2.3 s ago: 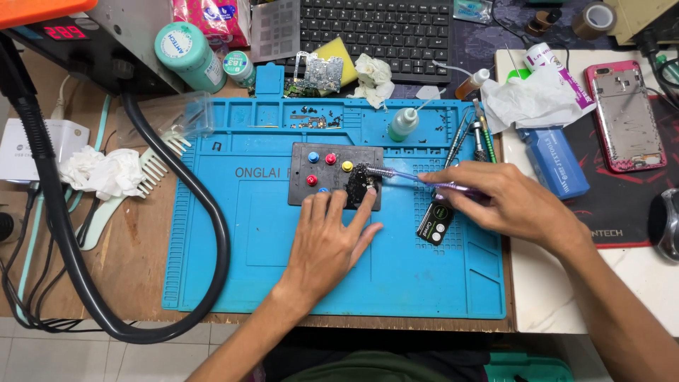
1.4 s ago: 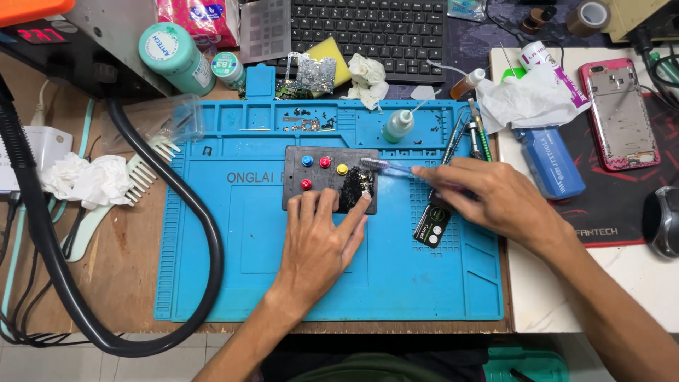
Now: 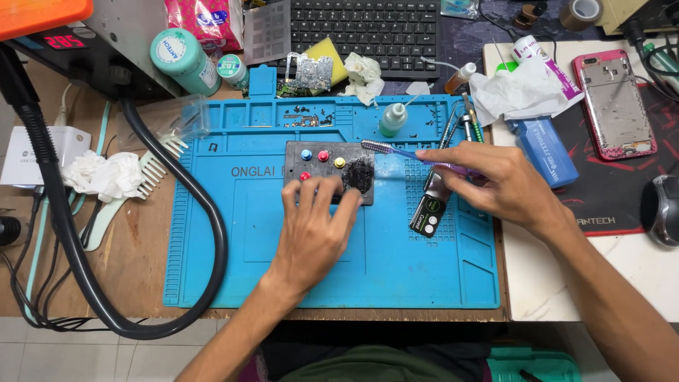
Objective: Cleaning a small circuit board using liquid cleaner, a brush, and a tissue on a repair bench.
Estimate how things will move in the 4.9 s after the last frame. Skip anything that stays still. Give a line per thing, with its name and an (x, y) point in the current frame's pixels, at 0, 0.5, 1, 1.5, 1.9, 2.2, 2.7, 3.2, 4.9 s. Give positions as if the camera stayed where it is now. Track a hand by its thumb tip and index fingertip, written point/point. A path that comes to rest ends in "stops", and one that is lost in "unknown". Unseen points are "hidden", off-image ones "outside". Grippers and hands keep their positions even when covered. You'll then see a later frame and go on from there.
purple toothbrush: (420, 158) (422, 162) (412, 174) (416, 178) (432, 147) (431, 151) (427, 153) (411, 177) (425, 160)
left hand: (355, 199)/(355, 194) (362, 193)/(357, 181) (364, 205)/(362, 188) (361, 203)/(362, 182) (335, 189)/(361, 171) (342, 177)/(351, 175) (360, 187)/(347, 186) (360, 196)/(359, 183) unknown
right hand: (438, 168)/(419, 157) (437, 170)/(419, 158) (429, 184)/(414, 179) (432, 192)/(411, 172) (449, 166)/(433, 147) (450, 168)/(431, 148) (446, 170)/(428, 150) (431, 196)/(408, 174) (441, 169)/(428, 128)

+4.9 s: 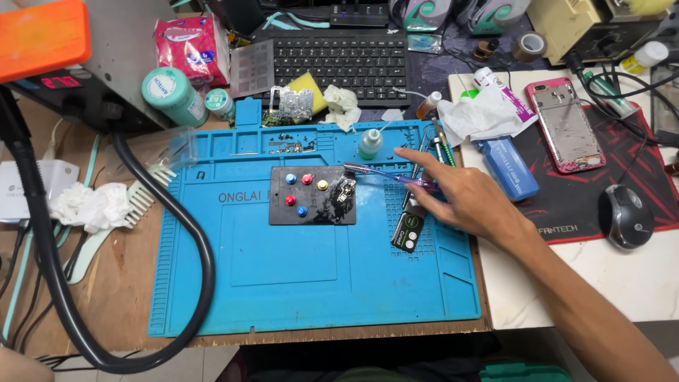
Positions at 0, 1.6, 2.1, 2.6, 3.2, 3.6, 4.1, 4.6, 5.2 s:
purple toothbrush: (397, 178) (394, 180) (393, 189) (389, 190) (394, 184) (386, 189) (383, 191) (403, 201) (403, 201)
small black circuit board: (344, 192) (344, 192) (339, 193) (342, 193) (346, 188) (345, 187) (348, 185) (237, 200) (77, 215)
crumpled white tissue: (90, 207) (90, 207) (90, 207) (90, 207) (90, 207) (90, 207) (90, 207) (90, 207) (111, 201)
right hand: (412, 186)/(398, 149) (413, 191)/(394, 181) (413, 197)/(394, 191) (403, 201)/(388, 198) (401, 196)/(403, 189) (394, 201)/(394, 192) (398, 185)/(400, 184) (266, 228)/(268, 225) (142, 225)/(130, 225)

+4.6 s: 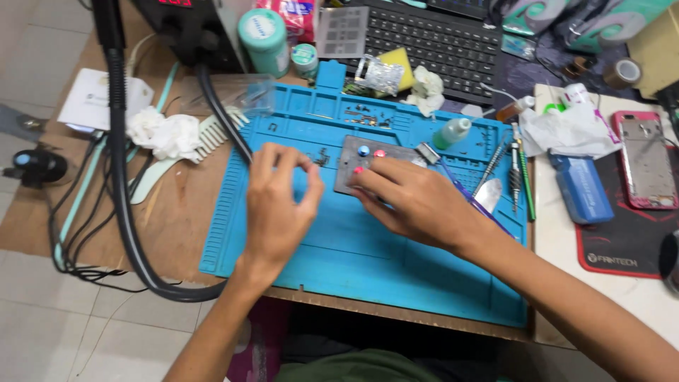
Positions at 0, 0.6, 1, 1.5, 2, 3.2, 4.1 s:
small black circuit board: (317, 159) (163, 136) (199, 121) (302, 110) (424, 89) (451, 112) hidden
crumpled white tissue: (165, 134) (188, 132) (227, 137) (337, 153) (457, 129) (481, 151) (488, 153)
left hand: (312, 168)/(307, 174) (152, 148)/(155, 154) (184, 135)/(194, 132) (297, 113)/(297, 120) (439, 88)/(426, 100) (468, 107)/(465, 115) (483, 165)/(480, 160)
right hand: (358, 191)/(362, 189) (221, 162)/(210, 158) (241, 133)/(221, 129) (351, 152)/(338, 138) (509, 136)/(500, 146) (503, 154)/(498, 164) (489, 165)/(494, 159)

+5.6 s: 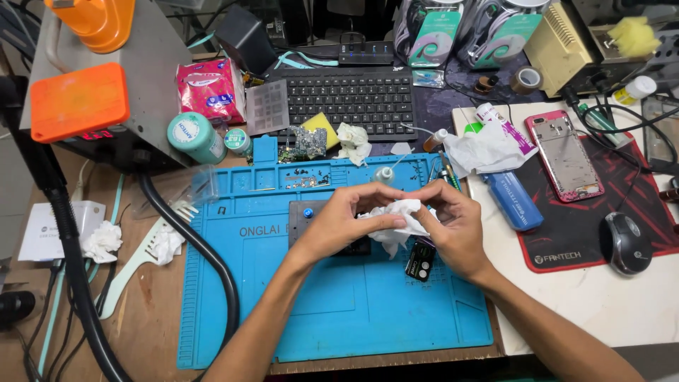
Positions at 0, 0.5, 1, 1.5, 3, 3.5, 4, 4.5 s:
crumpled white tissue: (397, 223) (395, 221) (401, 225) (405, 224) (453, 268) stops
black computer mouse: (627, 243) (627, 243) (627, 243) (627, 243) (620, 245) (611, 251) stops
left hand: (407, 224)/(409, 196) (398, 205)/(400, 201) (402, 208)/(399, 216) (406, 207)/(402, 218) (453, 252)/(454, 259) (453, 254)/(451, 262) (452, 257)/(451, 263) (455, 260)/(454, 266)
right hand: (408, 206)/(406, 198) (408, 203)/(405, 193) (411, 207)/(408, 198) (414, 205)/(413, 202) (594, 244)/(619, 219) (599, 250)/(611, 226) stops

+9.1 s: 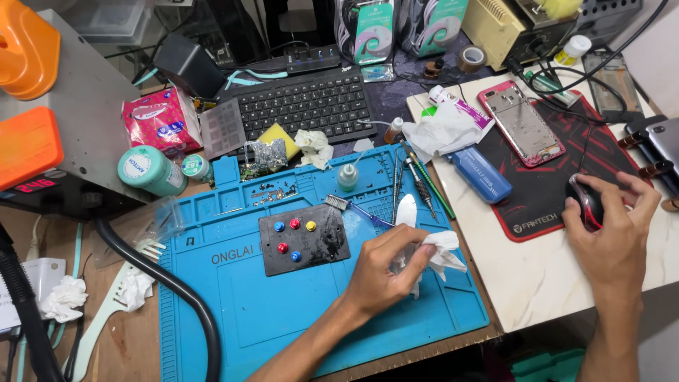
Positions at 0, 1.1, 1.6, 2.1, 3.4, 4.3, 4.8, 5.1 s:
crumpled white tissue: (437, 253) (358, 213) (378, 221) (374, 223) (370, 194) (346, 187) (358, 190) (374, 197)
left hand: (431, 247)/(433, 244) (351, 186)/(354, 203) (390, 212)/(383, 207) (381, 206)/(377, 219) (347, 186)/(372, 198) (341, 178)/(354, 179) (343, 191)/(326, 162) (361, 190)/(362, 197)
right hand: (573, 203)/(582, 177) (370, 178)/(362, 171) (388, 192)/(392, 201) (383, 194)/(384, 202) (389, 176)/(391, 190) (385, 173)/(375, 171) (392, 164)/(384, 172) (382, 173)/(375, 182)

